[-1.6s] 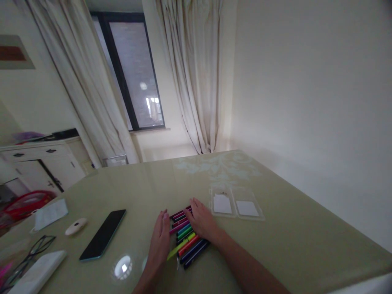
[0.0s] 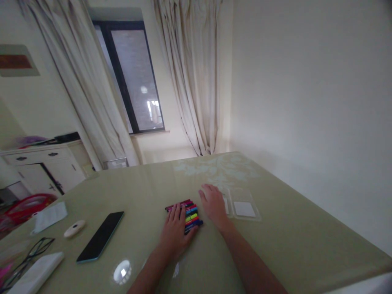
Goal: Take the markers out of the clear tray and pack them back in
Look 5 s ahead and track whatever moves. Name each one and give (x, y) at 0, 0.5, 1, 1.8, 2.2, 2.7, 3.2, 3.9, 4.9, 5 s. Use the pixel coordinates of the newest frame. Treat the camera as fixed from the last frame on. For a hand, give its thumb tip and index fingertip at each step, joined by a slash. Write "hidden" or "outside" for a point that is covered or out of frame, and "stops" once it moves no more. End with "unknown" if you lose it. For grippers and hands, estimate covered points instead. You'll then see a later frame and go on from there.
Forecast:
clear plastic marker case: (233, 204) (219, 207) (218, 210) stops
dark purple marker: (193, 228) (180, 211) (180, 214) (188, 200) (190, 197) (201, 196) (196, 210) (192, 207) stops
dark blue marker: (192, 224) (180, 209) (163, 220) (163, 220) (163, 220) (162, 219) (180, 212) (181, 211) (194, 195) (200, 197)
orange marker: (192, 220) (179, 205) (166, 195) stops
yellow marker: (191, 217) (178, 203) (165, 191) stops
bright green marker: (191, 212) (178, 202) (162, 189) stops
light blue marker: (191, 210) (179, 198) (163, 187) stops
magenta marker: (183, 205) (175, 196) (169, 196) stops
reddish brown marker: (178, 204) (168, 196) stops
left hand: (196, 226)/(186, 206) (183, 210)/(175, 197) (183, 215)/(182, 214) (187, 208)/(190, 207) (189, 207)/(191, 207) (186, 209)/(189, 211) (180, 214)/(182, 214) (184, 204)/(187, 206) (193, 213)/(194, 212) (198, 224)/(199, 214)
right hand: (201, 191)/(200, 188) (213, 200)/(210, 199) (207, 202)/(208, 204) (197, 192)/(197, 194) (194, 194)/(194, 193) (203, 192)/(202, 192) (198, 207)/(197, 205) (190, 202)/(189, 205) (198, 192)/(198, 190) (202, 193)/(201, 193)

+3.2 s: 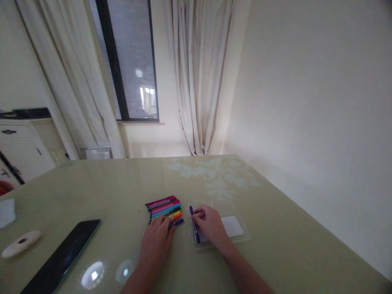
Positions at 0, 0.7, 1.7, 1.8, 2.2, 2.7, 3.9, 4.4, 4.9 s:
dark blue marker: (174, 225) (178, 228) (197, 209) (203, 212) (198, 226) stops
orange marker: (175, 218) (175, 218) (175, 218) (175, 218) (175, 218) (175, 219) (190, 213) (205, 218) (202, 225)
left hand: (173, 225)/(175, 224) (180, 216)/(182, 217) (190, 228)/(191, 225) (195, 241)/(196, 228) (193, 249)/(201, 230) (174, 222)/(177, 221) (188, 221)/(185, 222) (195, 251)/(204, 231) (193, 249)/(208, 237)
right hand: (194, 217)/(193, 215) (188, 213)/(185, 216) (199, 203)/(197, 198) (202, 203)/(199, 201) (196, 218)/(195, 213) (197, 211)/(197, 217) (191, 211)/(188, 208) (202, 209)/(201, 213) (203, 220)/(202, 220)

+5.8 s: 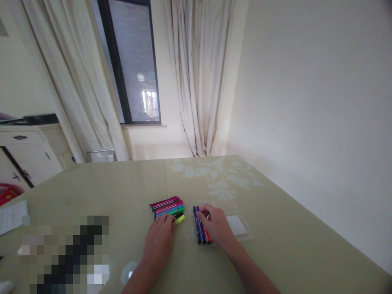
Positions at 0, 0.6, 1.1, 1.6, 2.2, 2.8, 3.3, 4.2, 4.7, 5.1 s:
yellow marker: (178, 220) (192, 215) (213, 211) (208, 223) (208, 225) (205, 227) stops
black marker: (177, 216) (177, 216) (177, 216) (177, 216) (177, 216) (166, 221) (186, 219) (208, 223) (208, 226) (207, 228)
left hand: (174, 222)/(176, 224) (190, 221)/(191, 216) (200, 252)/(211, 236) (196, 253)/(213, 238) (197, 251)/(212, 237) (178, 225)/(183, 216) (186, 221)/(186, 219) (197, 250)/(206, 230) (200, 245)/(205, 229) (168, 220)/(170, 220)
right hand: (198, 213)/(199, 218) (199, 204)/(196, 203) (209, 200)/(207, 203) (206, 216)/(207, 215) (209, 209)/(209, 216) (208, 211)/(206, 215) (192, 215)/(191, 218) (207, 213)/(206, 211) (207, 216)/(207, 218) (203, 210)/(202, 214)

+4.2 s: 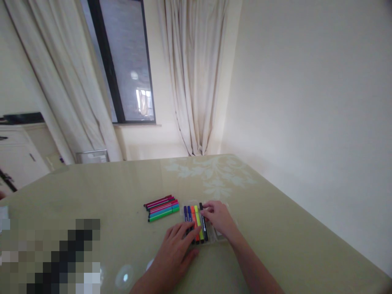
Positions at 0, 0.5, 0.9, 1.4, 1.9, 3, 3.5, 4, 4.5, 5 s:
clear plastic marker case: (212, 225) (212, 225) (212, 225) (212, 225) (212, 225) (212, 225) (212, 225) (212, 225) (210, 231) (186, 245)
dark purple marker: (186, 219) (186, 219) (186, 219) (186, 219) (186, 219) (186, 219) (186, 219) (186, 219) (182, 234) (156, 249)
dark blue marker: (190, 218) (190, 218) (190, 218) (190, 218) (190, 218) (190, 218) (190, 218) (190, 218) (185, 235) (161, 251)
orange marker: (195, 221) (195, 221) (195, 221) (195, 221) (195, 221) (195, 221) (195, 221) (195, 221) (190, 234) (166, 249)
yellow marker: (199, 222) (199, 222) (199, 222) (199, 222) (199, 222) (199, 222) (199, 222) (199, 222) (195, 233) (171, 248)
black marker: (204, 222) (203, 225) (203, 227) (203, 227) (203, 227) (203, 227) (203, 227) (203, 227) (201, 231) (176, 246)
bright green marker: (164, 215) (164, 215) (170, 218) (188, 234) (199, 265) (202, 217) (206, 225) (205, 226) (206, 231) (181, 244)
left hand: (192, 250)/(202, 229) (195, 244)/(201, 228) (163, 221)/(166, 221) (186, 222)/(188, 220) (195, 251)/(199, 245) (190, 229)/(188, 214) (196, 253)/(205, 233) (197, 256)/(207, 237) (165, 220)/(170, 213) (153, 214)/(156, 212)
right hand: (203, 212)/(201, 210) (203, 215)/(203, 217) (198, 209)/(197, 213) (185, 215)/(183, 216) (189, 212)/(183, 209) (197, 210)/(195, 209) (205, 214)/(203, 215) (206, 215)/(204, 216) (209, 222)/(205, 218) (184, 229)/(182, 226)

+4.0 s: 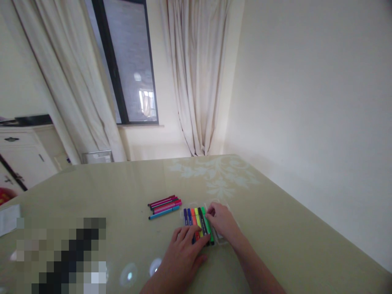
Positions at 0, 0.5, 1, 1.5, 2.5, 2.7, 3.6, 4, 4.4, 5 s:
clear plastic marker case: (213, 227) (215, 229) (189, 243) (189, 245) (187, 234) stops
dark purple marker: (186, 222) (187, 232) (160, 247) (162, 224) (160, 222) (160, 223) (154, 247) stops
dark blue marker: (190, 222) (190, 233) (166, 248) (165, 237) (163, 219) (163, 219) (159, 235) stops
orange marker: (195, 221) (196, 231) (170, 246) (170, 237) (168, 217) (168, 218) (165, 231) stops
yellow marker: (199, 222) (200, 231) (176, 245) (174, 235) (172, 216) (172, 217) (172, 244) stops
black marker: (204, 225) (205, 230) (180, 244) (179, 234) (176, 215) (176, 216) (177, 242) stops
bright green marker: (208, 225) (209, 230) (185, 243) (186, 245) (183, 235) (183, 235) (182, 239) stops
light blue marker: (164, 212) (171, 210) (167, 207) (199, 205) (190, 233) stops
pink marker: (167, 207) (167, 207) (167, 207) (167, 207) (167, 207) (167, 207) (173, 204) (188, 212) (195, 233) (194, 234)
left hand: (200, 254)/(210, 236) (168, 219)/(173, 212) (157, 213)/(160, 211) (190, 235)/(189, 223) (189, 239)/(193, 226) (189, 241)/(192, 226) (165, 210)/(168, 210) (187, 222)/(185, 221) (194, 238)/(198, 228) (166, 216)/(174, 210)
right hand: (209, 215)/(207, 215) (212, 221)/(208, 218) (188, 227)/(185, 225) (200, 200)/(198, 202) (191, 224)/(190, 219) (192, 225)/(191, 223) (189, 217)/(189, 219) (191, 207)/(189, 208) (192, 223)/(193, 223) (195, 226)/(195, 228)

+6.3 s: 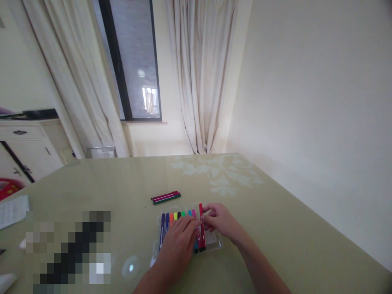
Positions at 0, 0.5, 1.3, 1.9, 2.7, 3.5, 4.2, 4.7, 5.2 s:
dark green marker: (167, 200) (167, 200) (176, 197) (207, 225) (206, 232) stops
magenta marker: (167, 198) (167, 198) (167, 198) (167, 198) (167, 198) (173, 203) (200, 206) (211, 220) (206, 224)
left hand: (196, 230)/(204, 224) (196, 232)/(203, 230) (168, 204)/(169, 206) (205, 247)/(211, 229) (154, 209)/(161, 198) (156, 210)/(164, 203) (193, 227)/(198, 221) (204, 251)/(210, 233) (200, 249)/(211, 235)
right hand: (200, 218)/(199, 215) (201, 223)/(202, 223) (194, 212)/(193, 215) (206, 219)/(204, 219) (201, 214)/(203, 220) (198, 213)/(200, 219) (201, 199)/(198, 207) (204, 215)/(208, 217) (204, 217)/(206, 221)

